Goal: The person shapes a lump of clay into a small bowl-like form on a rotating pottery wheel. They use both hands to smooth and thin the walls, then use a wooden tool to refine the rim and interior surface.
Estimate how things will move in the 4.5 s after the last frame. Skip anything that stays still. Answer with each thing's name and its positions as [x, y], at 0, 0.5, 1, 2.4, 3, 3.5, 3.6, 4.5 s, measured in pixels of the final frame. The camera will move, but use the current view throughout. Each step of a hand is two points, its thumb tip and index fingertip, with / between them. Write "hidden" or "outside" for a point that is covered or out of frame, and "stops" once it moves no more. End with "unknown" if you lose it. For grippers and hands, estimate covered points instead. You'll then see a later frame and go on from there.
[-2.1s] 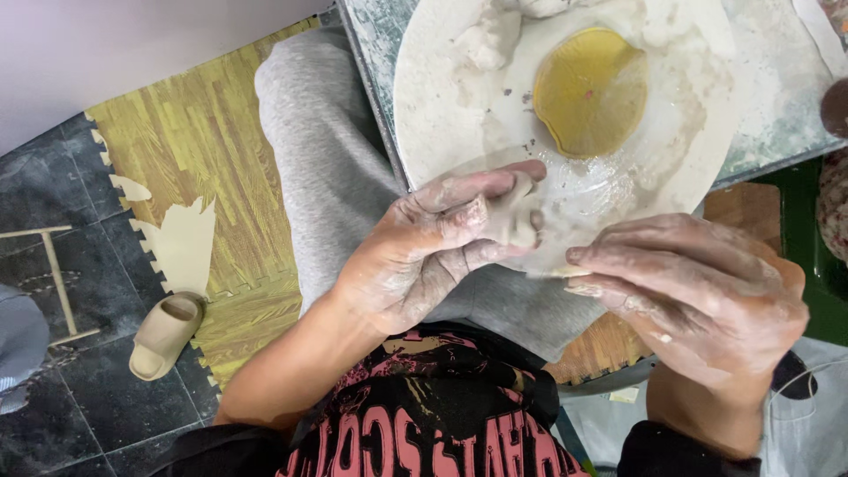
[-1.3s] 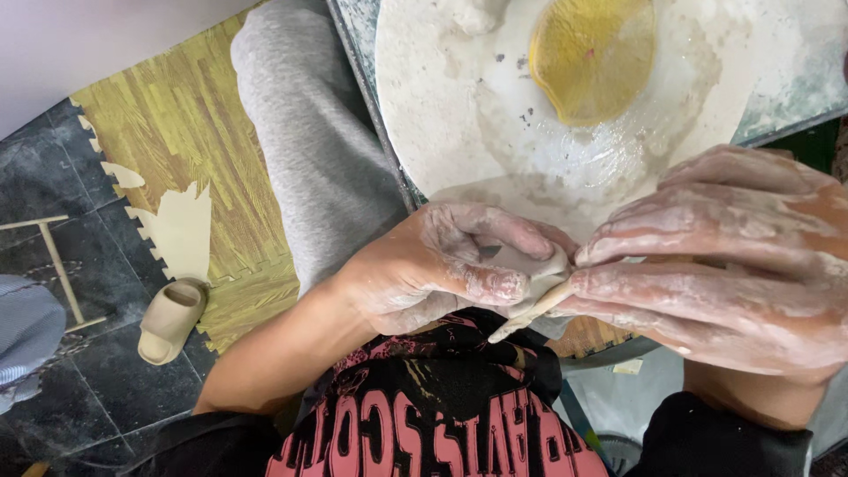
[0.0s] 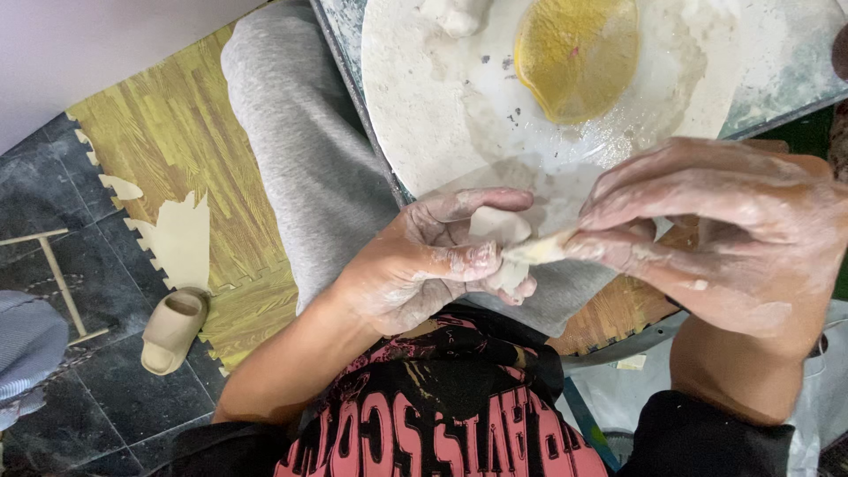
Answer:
small shaped white clay piece: [500, 241] [511, 258] [503, 245] [494, 179] [499, 170] [494, 178] [500, 178] [494, 195]
wooden modeling tool: [543, 248] [537, 280] [540, 276] [648, 211] [530, 221] [579, 217] [533, 226] [575, 181]
left hand: [482, 259]/[527, 200] [485, 265]/[534, 224] [474, 245]/[526, 193] [497, 214]/[525, 174] [455, 153]/[528, 151] [444, 161]/[517, 157] [454, 162]/[524, 173] [440, 181]/[510, 166]
right hand: [607, 250]/[623, 214] [587, 289]/[619, 253] [585, 303]/[597, 255] [639, 238]/[686, 213] [588, 250]/[603, 229] [626, 235]/[639, 213] [606, 254]/[619, 236] [618, 219]/[637, 197]

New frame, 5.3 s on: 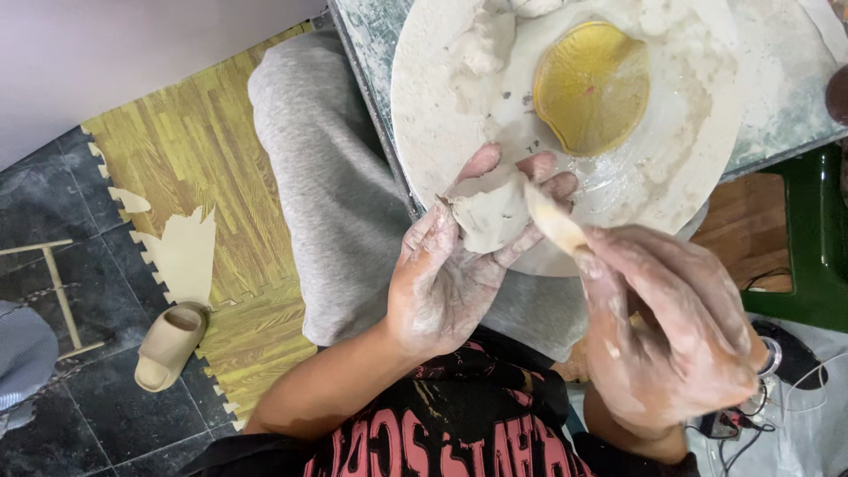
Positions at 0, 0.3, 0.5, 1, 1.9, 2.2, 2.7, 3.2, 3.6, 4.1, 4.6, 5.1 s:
small shaped white clay piece: [492, 215] [494, 207] [494, 205] [481, 214] [480, 202] [476, 191] [480, 191] [486, 197] [484, 216] [496, 218] [506, 227] [498, 234]
wooden modeling tool: [554, 220] [489, 237] [482, 242] [510, 247] [495, 225] [496, 243] [482, 244] [523, 258] [530, 243] [520, 246] [535, 251] [553, 237]
left hand: [443, 218]/[494, 162] [436, 216]/[495, 163] [446, 229]/[495, 169] [448, 249]/[482, 190] [434, 209]/[486, 160] [431, 204]/[482, 146] [424, 188]/[500, 139] [439, 199]/[493, 145] [441, 221]/[497, 168] [450, 202]/[515, 172] [471, 215]/[518, 206] [466, 209]/[516, 221]
right hand: [572, 243]/[601, 224] [540, 263]/[560, 251] [539, 285]/[552, 273] [566, 294]/[595, 271] [531, 265]/[547, 248] [531, 285]/[553, 275] [523, 275]/[544, 259] [536, 295]/[564, 284] [555, 279]/[575, 270] [545, 270]/[561, 255] [588, 280]/[601, 253] [615, 265]/[619, 243]

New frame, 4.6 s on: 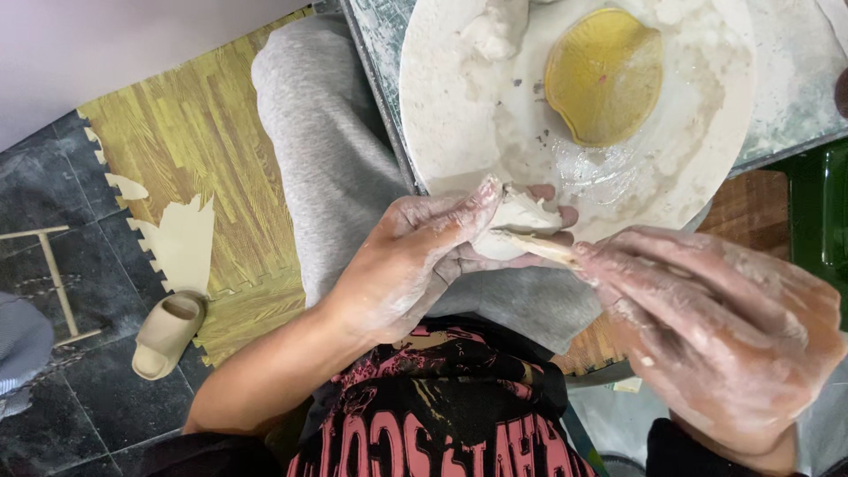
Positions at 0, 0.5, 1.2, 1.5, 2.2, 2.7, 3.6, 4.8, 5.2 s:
small shaped white clay piece: [514, 223] [505, 230] [497, 224] [494, 219] [495, 218] [494, 210] [500, 224] [506, 210] [510, 208]
wooden modeling tool: [543, 248] [562, 234] [552, 226] [551, 223] [617, 201] [574, 231] [534, 216] [562, 192] [509, 248]
left hand: [479, 210]/[526, 202] [474, 204]/[524, 217] [463, 203]/[508, 203] [461, 204]/[507, 202] [455, 188]/[516, 202] [453, 185]/[509, 187] [419, 173]/[506, 189] [405, 167]/[516, 188] [405, 169]/[507, 184]
right hand: [596, 278]/[611, 251] [624, 263]/[630, 240] [608, 231]/[614, 215] [613, 243]/[619, 227] [655, 243]/[674, 220] [610, 253]/[608, 235] [610, 237]/[607, 227] [603, 223]/[621, 195] [589, 267]/[595, 242]

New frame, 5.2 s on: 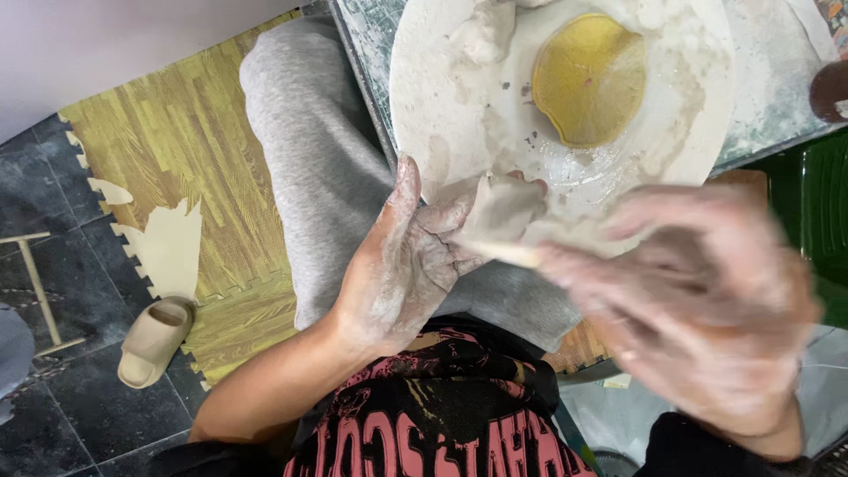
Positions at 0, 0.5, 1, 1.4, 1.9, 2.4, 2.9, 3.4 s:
small shaped white clay piece: [504, 211] [492, 219] [489, 213] [495, 228] [498, 225] [503, 226] [502, 239] [495, 238]
wooden modeling tool: [504, 250] [550, 206] [539, 257] [565, 222] [550, 251] [533, 240] [569, 192] [583, 194]
left hand: [398, 173]/[501, 186] [399, 178]/[512, 199] [405, 166]/[513, 187] [409, 172]/[520, 208] [402, 173]/[510, 196] [405, 194]/[499, 208] [403, 199]/[482, 221] [453, 235]/[507, 241]
right hand: [583, 268]/[589, 243] [597, 241]/[607, 224] [618, 281]/[646, 267] [620, 238]/[622, 215] [607, 255]/[614, 250] [580, 254]/[587, 238] [620, 208]/[620, 185] [632, 213]/[650, 192]

